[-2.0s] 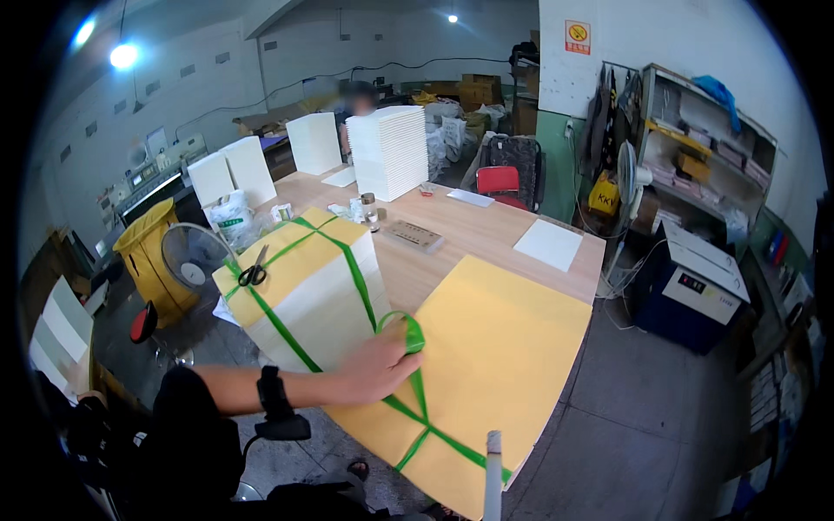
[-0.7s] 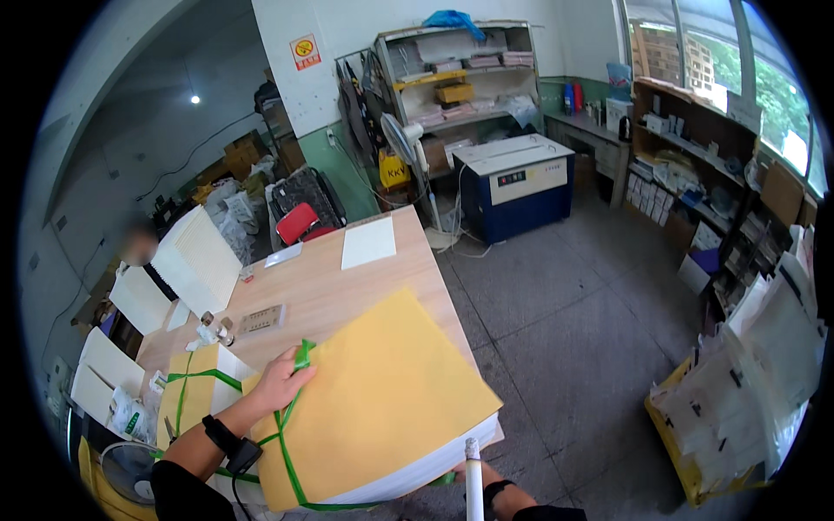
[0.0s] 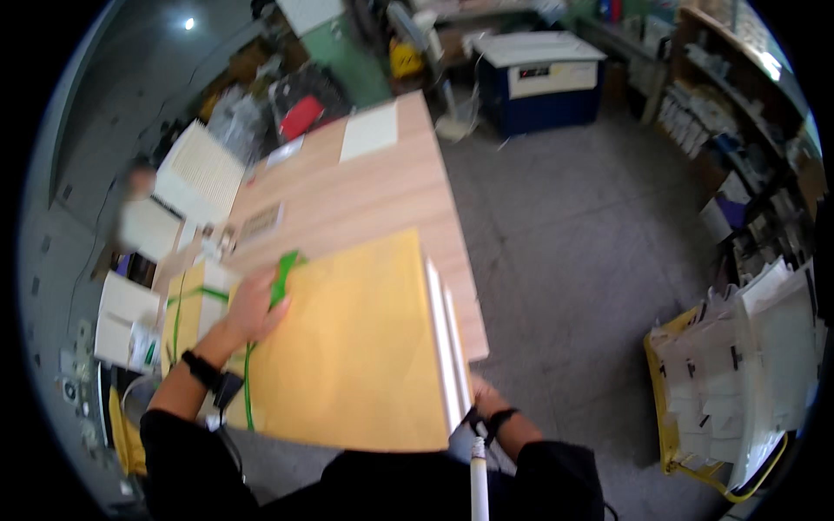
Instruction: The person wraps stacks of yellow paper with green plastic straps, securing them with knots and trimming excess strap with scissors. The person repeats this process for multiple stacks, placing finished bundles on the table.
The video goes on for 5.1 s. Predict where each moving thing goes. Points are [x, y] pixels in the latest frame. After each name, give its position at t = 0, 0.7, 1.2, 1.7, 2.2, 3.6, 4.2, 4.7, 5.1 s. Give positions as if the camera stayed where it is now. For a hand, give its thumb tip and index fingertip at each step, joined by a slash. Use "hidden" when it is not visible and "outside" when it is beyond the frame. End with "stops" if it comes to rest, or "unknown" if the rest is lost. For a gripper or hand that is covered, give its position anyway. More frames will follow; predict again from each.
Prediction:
yellow-topped paper stack: [354, 345] [435, 336] [383, 331] [386, 331] [380, 322] stops
green plastic strap: [267, 313] [366, 264] [376, 227] [359, 233] [376, 299] [371, 391] [398, 367] [399, 365] [358, 373]
left hand: [286, 300]/[291, 268] [377, 313]/[365, 312] [355, 294]/[351, 288] [346, 296]/[347, 294] [395, 366]/[393, 356] [401, 410]/[401, 400] [350, 379]/[375, 402] [313, 398]/[322, 407] [309, 398]/[309, 394]
right hand: [446, 367]/[430, 372] [482, 396]/[463, 394] [460, 376]/[440, 359] [456, 380]/[446, 392] [461, 445]/[466, 451] [375, 406]/[376, 399] [546, 342]/[568, 335] [526, 316]/[532, 321] [515, 363]/[519, 375]

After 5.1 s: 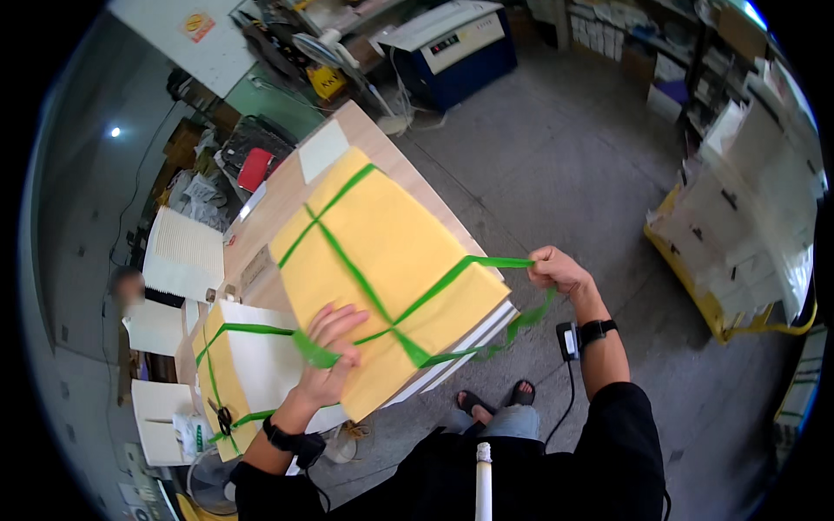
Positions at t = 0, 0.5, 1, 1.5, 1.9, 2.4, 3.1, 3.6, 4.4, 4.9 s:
green plastic strap: [394, 326] [352, 354] [384, 300] [422, 251] [368, 330] [385, 333] [409, 328] [349, 335] [456, 273] [352, 328]
left hand: [356, 356]/[356, 360] [339, 355]/[339, 361] [342, 356]/[353, 356] [355, 341]/[351, 342] [372, 343]/[378, 333] [367, 333]/[391, 336] [355, 366]/[350, 369] [338, 365]/[329, 371] [372, 345]/[377, 343] [356, 329]/[380, 342]
right hand: [530, 267]/[539, 278] [499, 284]/[487, 292] [441, 362]/[441, 353] [400, 349]/[406, 346] [306, 417]/[316, 421] [452, 435]/[461, 428] [514, 243]/[521, 256] [488, 311]/[475, 305] [392, 361]/[395, 356] [350, 324]/[344, 324]

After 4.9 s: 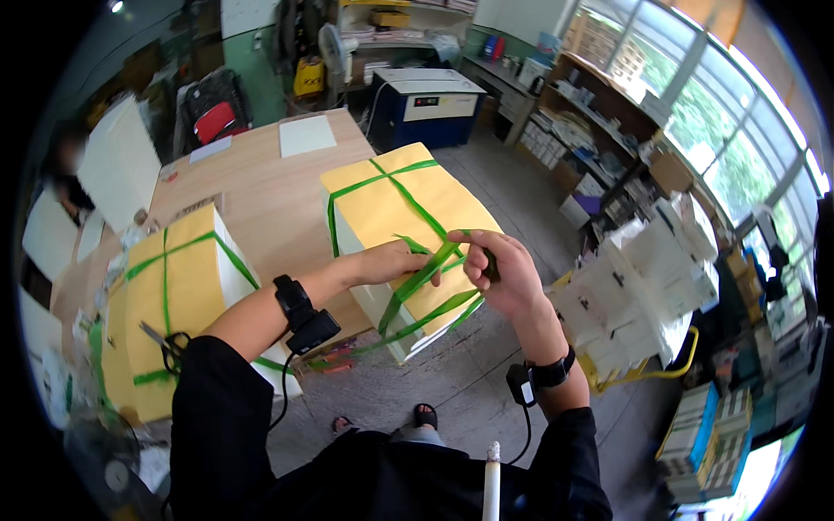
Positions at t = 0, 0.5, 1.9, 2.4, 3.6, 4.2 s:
left hand: [436, 257]/[436, 279] [431, 256]/[411, 277] [455, 273]/[431, 262] [430, 268]/[424, 256] [452, 243]/[452, 249] [448, 257]/[443, 260]
right hand: [473, 239]/[451, 244] [546, 238]/[540, 212] [459, 263]/[451, 254] [459, 261]/[450, 252] [460, 222]/[463, 244] [485, 233]/[496, 242]

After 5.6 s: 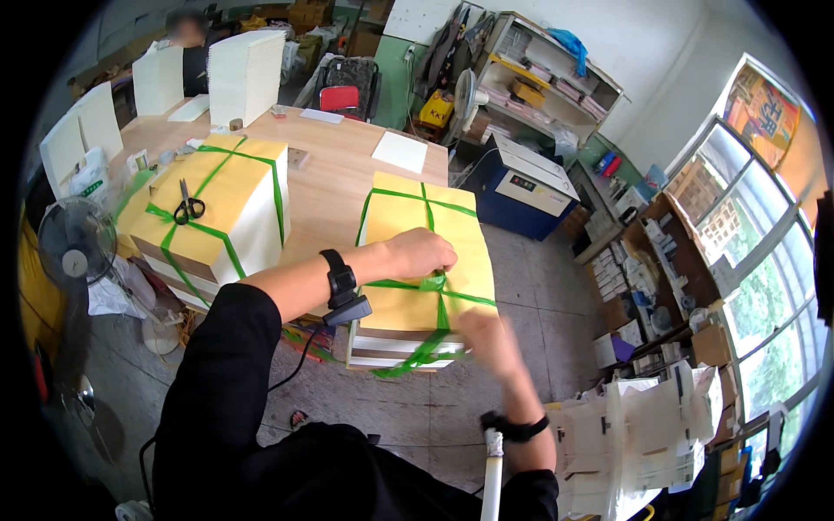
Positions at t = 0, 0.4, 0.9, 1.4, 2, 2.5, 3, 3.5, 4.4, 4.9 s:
green plastic strap: [438, 284] [442, 292] [436, 283] [425, 294] [441, 293] [434, 289] [432, 302] [410, 285] stops
black-handled scissors: [188, 206] [188, 206] [196, 201] [187, 198] [454, 349] [484, 369] [431, 372] [226, 401] [154, 284] [170, 239]
green strap offcut: hidden hidden hidden hidden hidden hidden hidden [127, 408] [124, 257] [124, 218]
left hand: [439, 269]/[442, 269] [399, 249]/[407, 225] [204, 208]/[189, 199] [197, 223]/[186, 200] [445, 375]/[456, 335] [439, 358]/[427, 353] [378, 389]/[381, 406] [141, 377]/[150, 380] [154, 284]/[159, 291] [172, 238]/[173, 242]
right hand: [456, 319]/[460, 336] [462, 353]/[453, 361] [417, 300]/[414, 302] [339, 327]/[342, 326] [448, 386]/[450, 352] [492, 393]/[475, 364] [451, 385]/[421, 376] [230, 403]/[215, 394] [155, 295]/[158, 286] [158, 318]/[162, 319]

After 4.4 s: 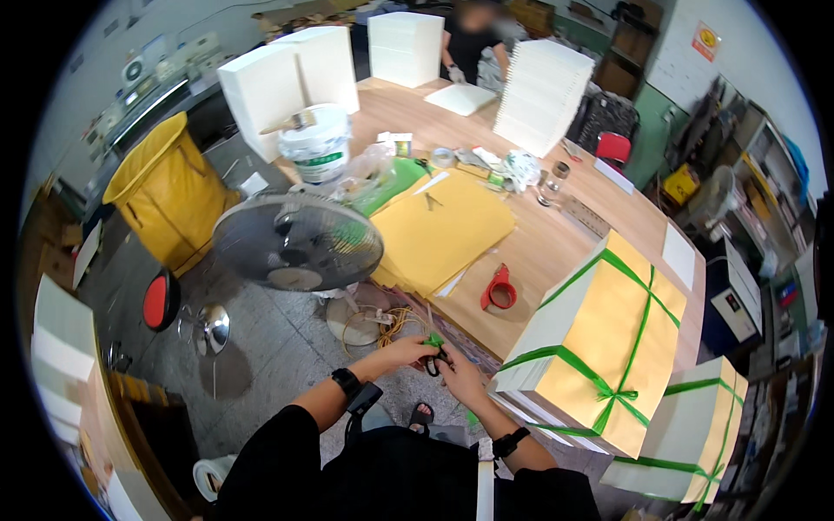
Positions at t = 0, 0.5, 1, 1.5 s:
black-handled scissors: [434, 349] [434, 264] [446, 262] hidden
green strap offcut: [438, 346] [450, 290] [591, 503] hidden
left hand: [437, 352]/[438, 358] [438, 264]/[434, 267] [453, 241]/[444, 221] [655, 397]/[671, 379]
right hand: [438, 368]/[441, 353] [468, 427]/[467, 424] outside unknown

